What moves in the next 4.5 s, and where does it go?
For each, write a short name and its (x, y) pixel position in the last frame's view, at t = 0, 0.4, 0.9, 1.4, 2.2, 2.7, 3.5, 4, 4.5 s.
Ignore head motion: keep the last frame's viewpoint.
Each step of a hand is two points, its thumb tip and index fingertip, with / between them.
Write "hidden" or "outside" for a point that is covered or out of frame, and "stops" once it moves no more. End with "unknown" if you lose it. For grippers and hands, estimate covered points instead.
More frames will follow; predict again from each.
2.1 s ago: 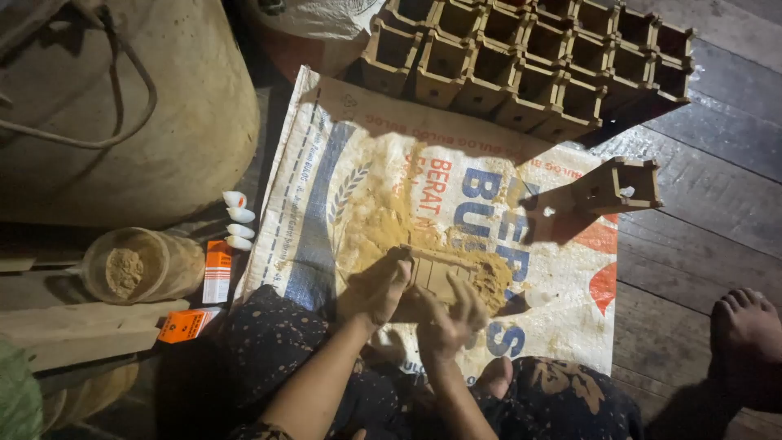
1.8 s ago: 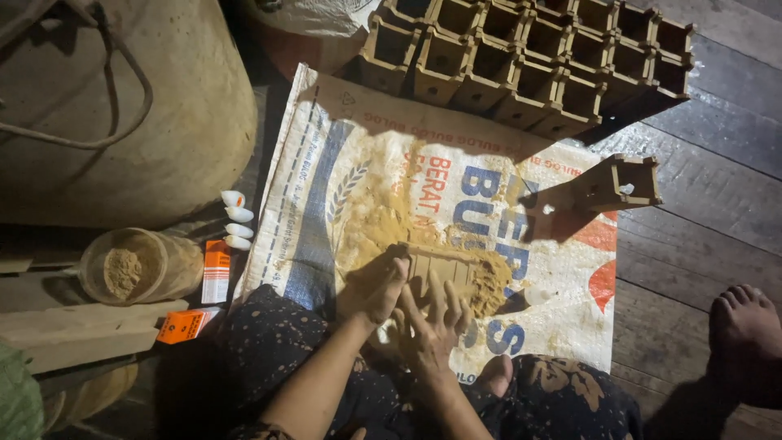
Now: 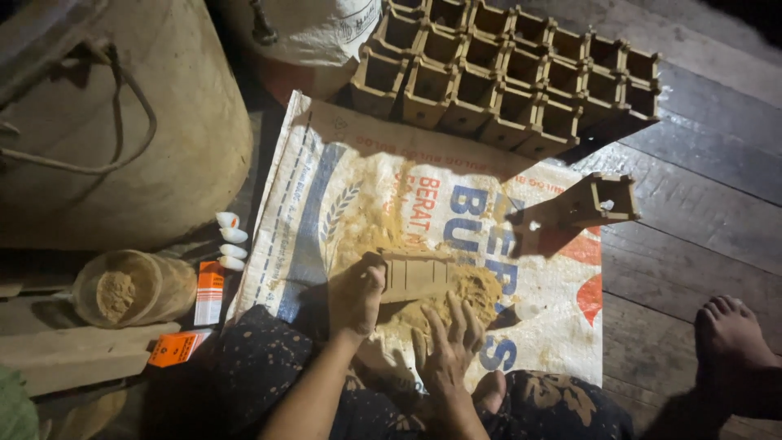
left hand: (377, 264)/(389, 284) (368, 271)/(371, 274) (374, 270)/(378, 264) (388, 269)/(394, 272) (358, 274)/(370, 257) (374, 264)/(382, 287) (359, 272)/(366, 257) stops
right hand: (412, 325)/(424, 305) (418, 318)/(432, 295) (427, 312)/(439, 296) (438, 310)/(451, 291) (403, 320)/(413, 297) (458, 317)/(457, 309) (411, 308)/(417, 310) (397, 318)/(394, 297) (402, 316)/(399, 305)

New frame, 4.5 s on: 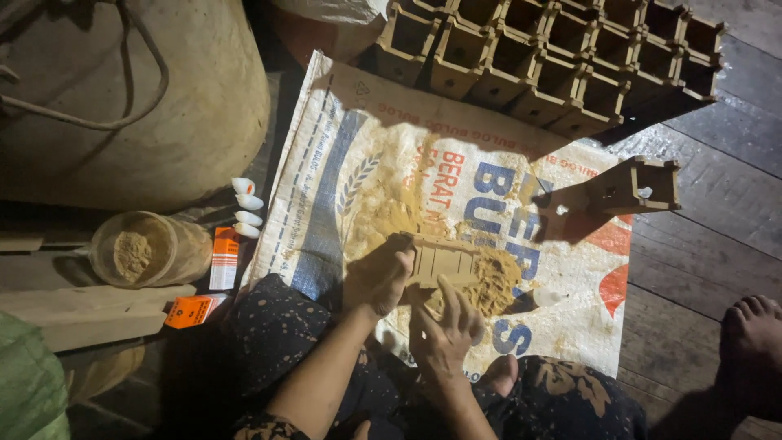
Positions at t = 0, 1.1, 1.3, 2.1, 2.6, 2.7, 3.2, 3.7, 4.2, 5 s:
small white glue bottle: (549, 297) (549, 297) (549, 297) (510, 304) (432, 308) (429, 309) stops
left hand: (379, 256)/(389, 238) (365, 257)/(387, 233) (365, 261)/(389, 231) (378, 265)/(385, 242) (378, 252)/(384, 236) (374, 256)/(386, 236) (395, 258)/(402, 250) (392, 257)/(399, 257) (376, 256)/(381, 246) (377, 263)/(387, 242)
right hand: (420, 298)/(418, 287) (493, 317)/(515, 311) (529, 305)/(568, 307) (502, 309)/(518, 300) (430, 317)/(444, 303) (428, 314)/(439, 304) (428, 315)/(433, 304) stops

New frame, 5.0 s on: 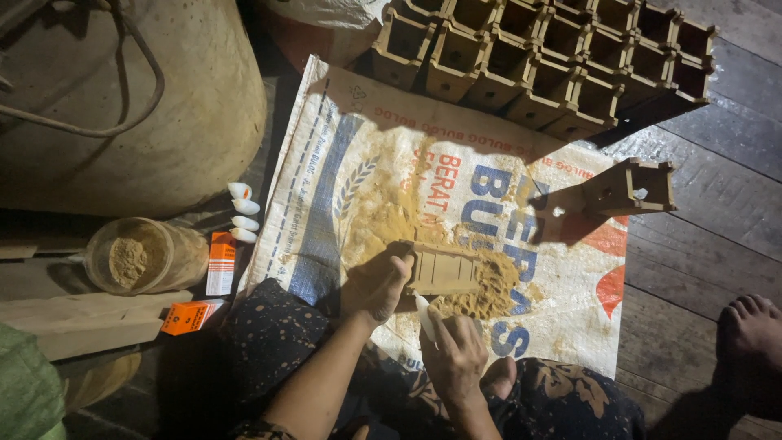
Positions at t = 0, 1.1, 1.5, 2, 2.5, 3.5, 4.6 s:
small white glue bottle: (424, 313) (446, 313) (451, 312) (458, 311) (464, 310) (474, 312) (516, 299)
left hand: (374, 265)/(384, 244) (374, 265)/(383, 243) (376, 267)/(384, 245) (376, 263)/(377, 254) (396, 262)/(406, 252) (384, 263)/(390, 243) (407, 256)/(415, 262)
right hand: (426, 317)/(429, 309) (444, 315)/(451, 308) (449, 315)/(456, 308) (453, 323)/(463, 308) (459, 318)/(468, 307) (469, 312)/(479, 307) (510, 306)/(522, 307)

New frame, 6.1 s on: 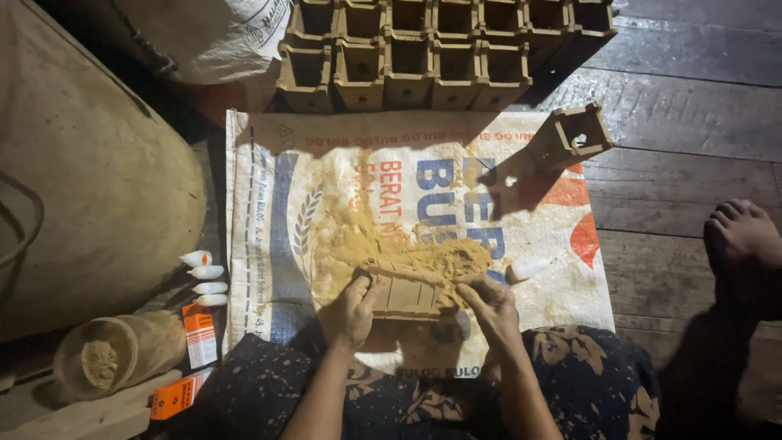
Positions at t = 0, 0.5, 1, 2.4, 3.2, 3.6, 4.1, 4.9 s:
left hand: (383, 284)/(379, 301) (386, 288)/(386, 299) (386, 287)/(382, 302) (391, 291)/(370, 303) (382, 286)/(368, 298) (383, 288)/(378, 296) (393, 292)/(388, 297) (392, 300)/(391, 301)
right hand: (453, 288)/(453, 282) (445, 297)/(450, 287) (453, 290)/(455, 284) (459, 300)/(440, 271) (457, 289)/(443, 277) (455, 295)/(458, 293) (447, 296)/(452, 287) (455, 283)/(460, 276)

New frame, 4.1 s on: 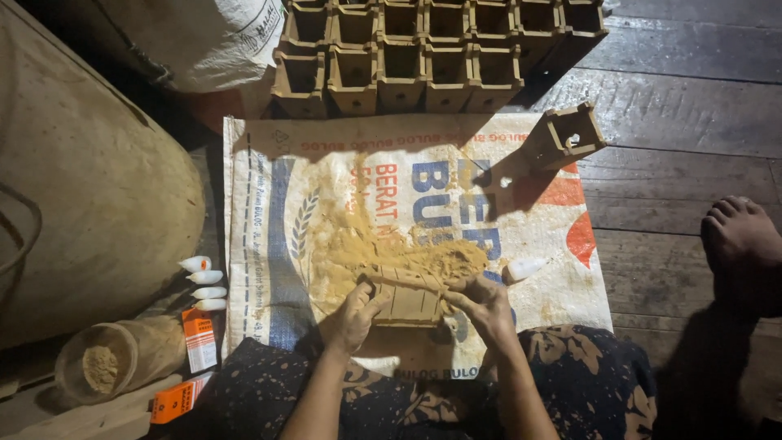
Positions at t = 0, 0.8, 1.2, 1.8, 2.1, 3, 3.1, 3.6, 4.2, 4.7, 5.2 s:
tapered wooden box with slits: (404, 298) (407, 302) (405, 298) (403, 294) (402, 295) (402, 296) (402, 296) (402, 296) (403, 295) (402, 296) (366, 271)
small white glue bottle: (524, 269) (524, 269) (502, 278) (468, 293) (461, 295) (451, 294) (450, 294) (449, 294) (456, 294) (503, 277) (508, 280)
left hand: (387, 293)/(383, 298) (388, 302)/(387, 303) (386, 298)/(382, 304) (380, 293)/(373, 283) (382, 291)/(373, 305) (384, 291)/(376, 304) (385, 290)/(376, 303) (386, 291)/(382, 301) (384, 291)/(376, 302) (386, 295)/(378, 309) (384, 307)/(372, 305)
right hand: (442, 297)/(446, 287) (450, 284)/(455, 277) (515, 265)/(548, 269) (467, 304)/(476, 292) (456, 303)/(467, 289) (454, 301)/(458, 291) (454, 302)/(457, 291) (453, 300)/(455, 293) (459, 302)/(462, 293) (495, 284)/(507, 281) (500, 292)/(520, 274)

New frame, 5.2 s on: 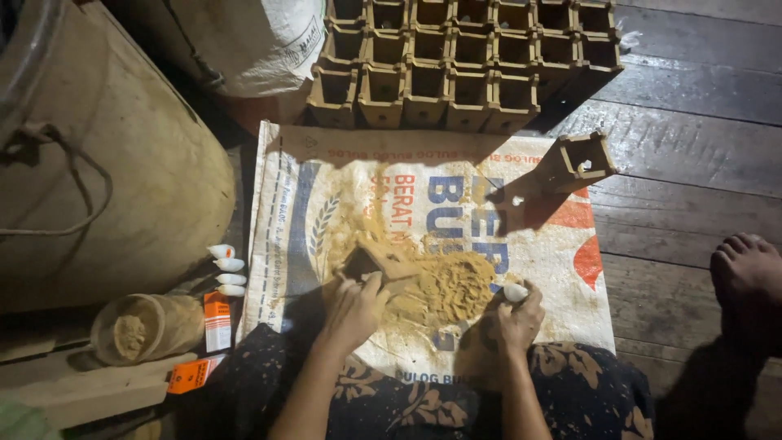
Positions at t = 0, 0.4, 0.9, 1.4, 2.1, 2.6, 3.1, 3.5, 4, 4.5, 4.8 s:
tapered wooden box with slits: (380, 265) (383, 286) (417, 330) (396, 324) (397, 323) (408, 329) (417, 337) (414, 332) stops
left hand: (394, 299)/(382, 297) (387, 307)/(378, 316) (408, 367)/(394, 365) (376, 366)/(382, 346) (399, 344)/(404, 341) (404, 358)/(396, 291) (412, 355)/(398, 302) (398, 334)/(387, 302) (402, 344)/(396, 306) (406, 346)/(393, 302) (400, 346)/(392, 301)
right hand: (505, 301)/(526, 285) (521, 316)/(546, 285) (475, 334)/(456, 338) (489, 326)/(489, 315) (442, 322)/(446, 316) (443, 315)/(449, 309) (444, 316)/(441, 317) (452, 330)/(440, 304) (462, 322)/(452, 308) (477, 317)/(459, 310) (457, 324)/(439, 313)

